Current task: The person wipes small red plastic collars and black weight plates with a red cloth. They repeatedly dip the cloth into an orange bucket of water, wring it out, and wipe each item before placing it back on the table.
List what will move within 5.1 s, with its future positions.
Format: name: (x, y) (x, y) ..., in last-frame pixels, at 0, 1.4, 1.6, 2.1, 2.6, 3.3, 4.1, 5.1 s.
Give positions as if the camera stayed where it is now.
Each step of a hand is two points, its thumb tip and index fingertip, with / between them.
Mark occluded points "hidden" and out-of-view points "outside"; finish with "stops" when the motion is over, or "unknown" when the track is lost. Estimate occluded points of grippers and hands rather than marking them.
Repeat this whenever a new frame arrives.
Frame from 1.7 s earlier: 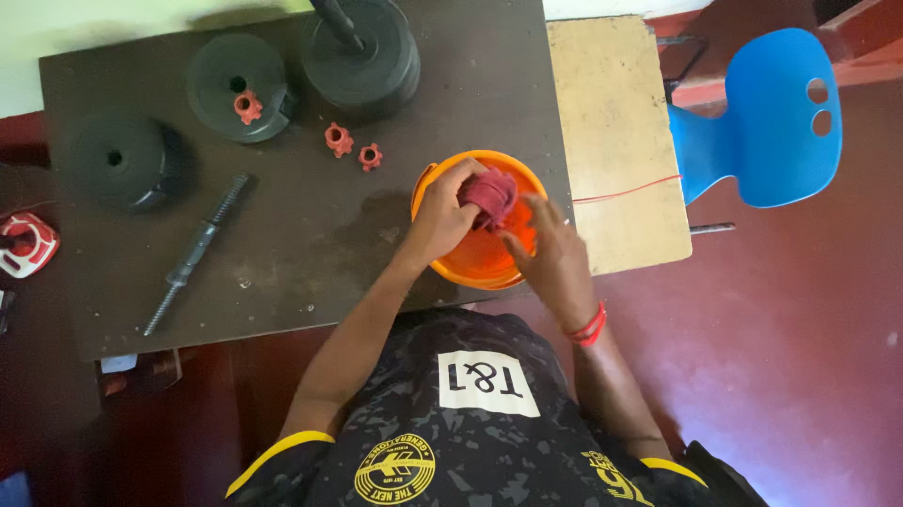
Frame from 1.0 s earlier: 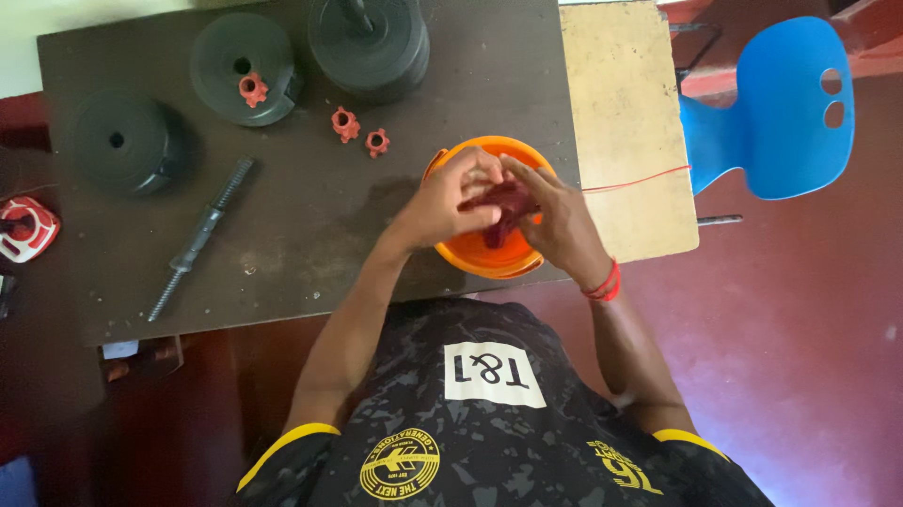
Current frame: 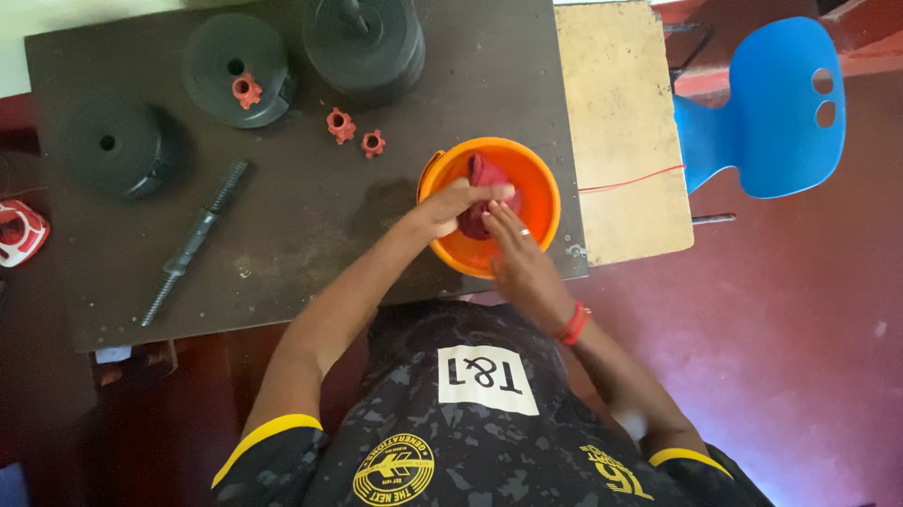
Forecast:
red cloth: (488, 194) (488, 203) (492, 204) (494, 184) (471, 215) (488, 209) (503, 201) (450, 172)
left hand: (508, 191)/(510, 188) (484, 203)/(488, 186) (486, 205)/(485, 192) (492, 199)/(496, 202) (493, 226)/(486, 218) (488, 196)/(481, 177) (502, 192)/(500, 181) (477, 200)/(447, 147)
right hand: (499, 259)/(490, 217) (489, 216)/(496, 208) (499, 219)/(499, 212) (509, 209)/(499, 155) (499, 199)/(497, 176) (492, 185)/(501, 177) (493, 219)/(499, 211) (510, 208)/(504, 198)

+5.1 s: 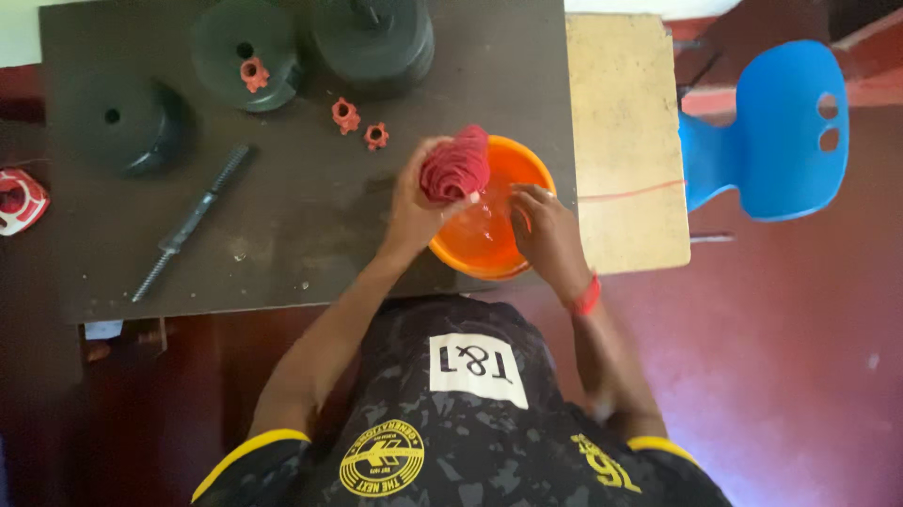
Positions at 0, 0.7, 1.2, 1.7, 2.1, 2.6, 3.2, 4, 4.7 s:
red cloth: (456, 168) (516, 229) (401, 286) (312, 272) (308, 284) (314, 289) (339, 299) (257, 209) (301, 248)
left hand: (481, 198)/(455, 142) (488, 236)/(484, 212) (381, 240)/(376, 246) (270, 253)/(270, 212) (280, 255)/(302, 240) (290, 221)/(304, 231) (331, 271)/(353, 258) (223, 215)/(230, 211) (218, 243)/(231, 244)
right hand: (514, 208)/(508, 197) (540, 252)/(530, 206) (477, 261)/(443, 259) (339, 290)/(342, 259) (329, 286)/(316, 242) (334, 341)/(338, 283) (338, 314)/(343, 295) (351, 258)/(338, 262) (359, 245)/(344, 244)

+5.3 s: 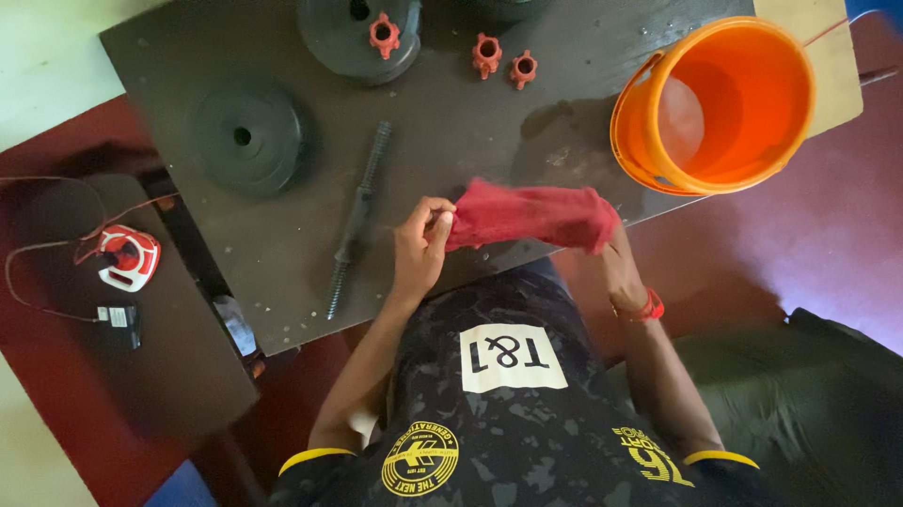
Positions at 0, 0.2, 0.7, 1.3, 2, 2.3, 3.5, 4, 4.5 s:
red cloth: (532, 217) (554, 235) (588, 241) (602, 199) (557, 223) (541, 222) (531, 217) (535, 222) (525, 223)
red plastic star collar: (523, 68) (523, 68) (528, 64) (562, 170) (521, 217) (499, 224) (495, 227) (494, 227) (497, 219)
left hand: (448, 213)/(450, 212) (461, 187)/(460, 181) (537, 75)/(529, 55) (553, 199)/(548, 152) (517, 238)/(515, 201) (499, 244)/(494, 207) (504, 250)/(491, 183) (492, 243)/(490, 201) (493, 236)/(494, 198)
right hand: (589, 231)/(572, 202) (583, 248)/(560, 214) (596, 245)/(575, 227) (569, 199)/(570, 169) (519, 228)/(519, 206) (517, 228)/(516, 203) (505, 225)/(512, 202) (520, 225)/(509, 191) (521, 230)/(513, 202)

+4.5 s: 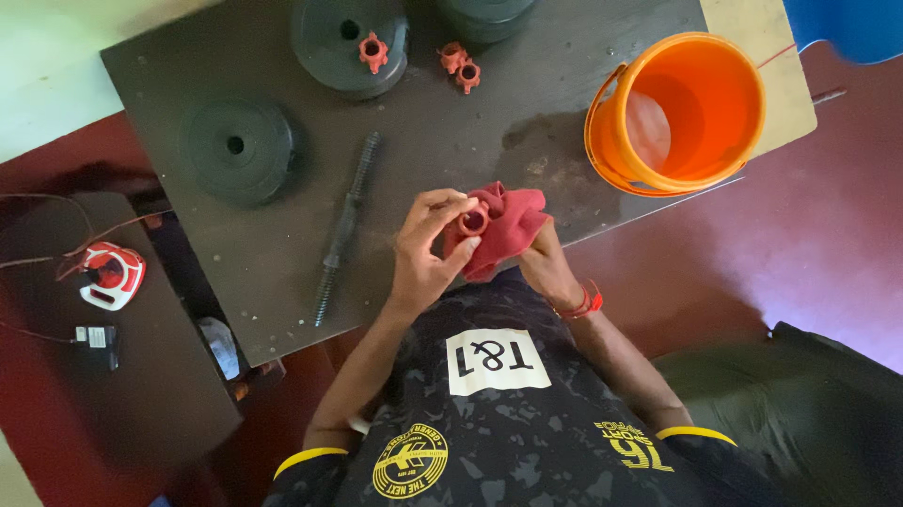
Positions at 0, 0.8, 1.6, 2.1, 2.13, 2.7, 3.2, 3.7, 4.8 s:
red cloth: (504, 228) (524, 222) (506, 214) (509, 211) (510, 210) (506, 205) (499, 207) (503, 209) (516, 199)
red plastic star collar: (473, 220) (466, 222) (465, 239) (477, 244) (476, 242) (462, 216) (456, 222) (455, 224) (467, 224)
left hand: (473, 240)/(471, 204) (458, 240)/(470, 204) (472, 253)/(473, 217) (483, 259)/(483, 221) (481, 255)/(483, 219) (464, 229)/(475, 188) (460, 237)/(453, 179) (456, 239)/(462, 185) (488, 239)/(478, 198)
right hand: (501, 235)/(492, 209) (527, 216)/(516, 188) (476, 232)/(489, 213) (488, 221)/(495, 192) (492, 215)/(496, 191) (483, 222)/(483, 202) (483, 225)/(481, 214) (494, 200)/(497, 188) (497, 211)/(498, 200)

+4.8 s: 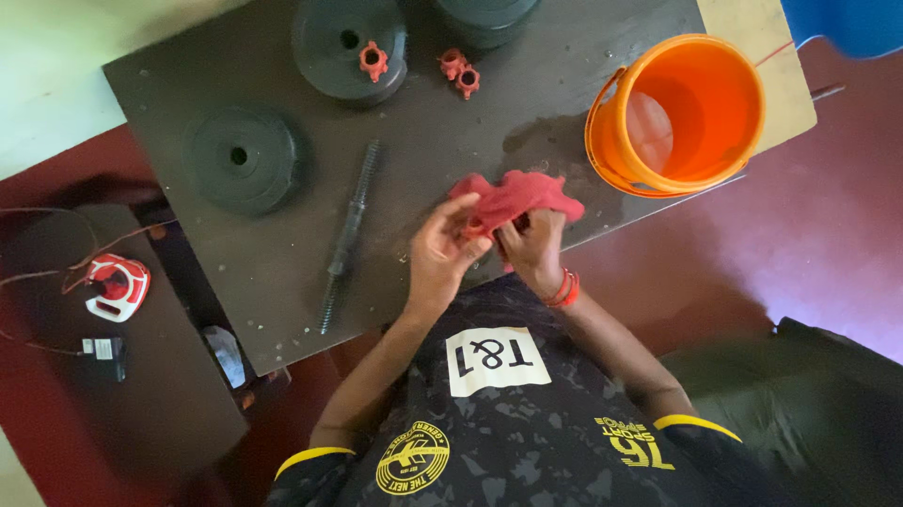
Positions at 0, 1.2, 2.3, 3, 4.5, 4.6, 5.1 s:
red cloth: (516, 201) (503, 201) (494, 199) (512, 194) (489, 217) (487, 222) (474, 213)
red plastic star collar: (467, 227) (467, 211) (472, 220) (471, 229) (447, 213) (447, 210) (455, 230)
left hand: (489, 242)/(478, 200) (449, 214)/(469, 197) (452, 237)/(463, 222) (480, 255)/(461, 204) (458, 225)/(445, 197) (452, 228)/(448, 201) (469, 246)/(450, 214)
right hand: (497, 213)/(498, 202) (496, 208)/(494, 205) (496, 193)/(492, 188) (512, 205)/(513, 200) (473, 258)/(469, 242) (466, 255)/(466, 240) (475, 225)/(469, 228)

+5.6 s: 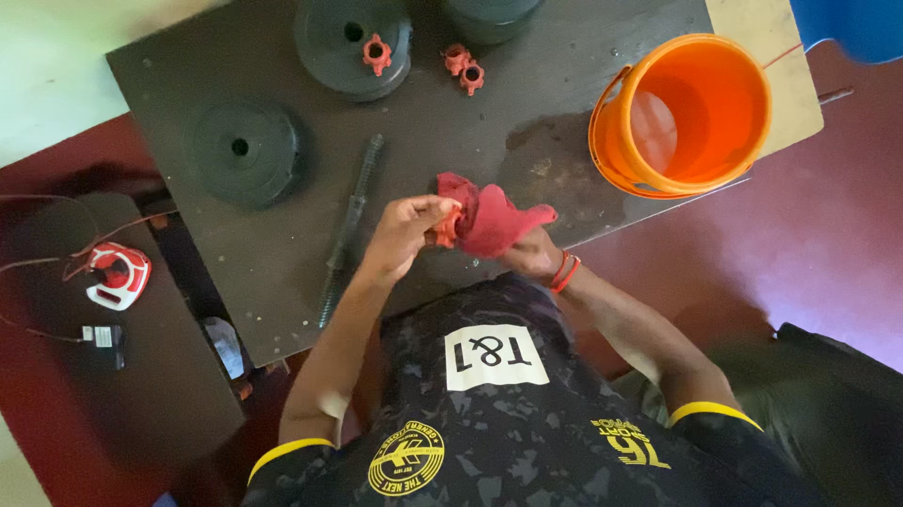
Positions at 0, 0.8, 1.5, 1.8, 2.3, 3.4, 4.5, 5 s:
red cloth: (491, 220) (512, 211) (488, 215) (479, 246) (492, 249) (492, 241) (499, 220) (502, 218)
red plastic star collar: (446, 224) (456, 190) (461, 229) (456, 229) (466, 238) (450, 221) (487, 144) (505, 105)
left hand: (445, 203)/(458, 209) (439, 185)/(453, 166) (470, 244)/(472, 212) (461, 240)/(464, 202) (475, 260)/(475, 229) (421, 195)/(462, 206) (483, 140)/(489, 135) (503, 89)/(498, 86)
right hand: (494, 246)/(483, 236) (507, 240)/(501, 220) (489, 259)/(489, 270) (471, 290)/(469, 275) (491, 283)/(464, 231) (493, 253)/(472, 256) (488, 255)/(499, 248) (498, 240)/(505, 237)

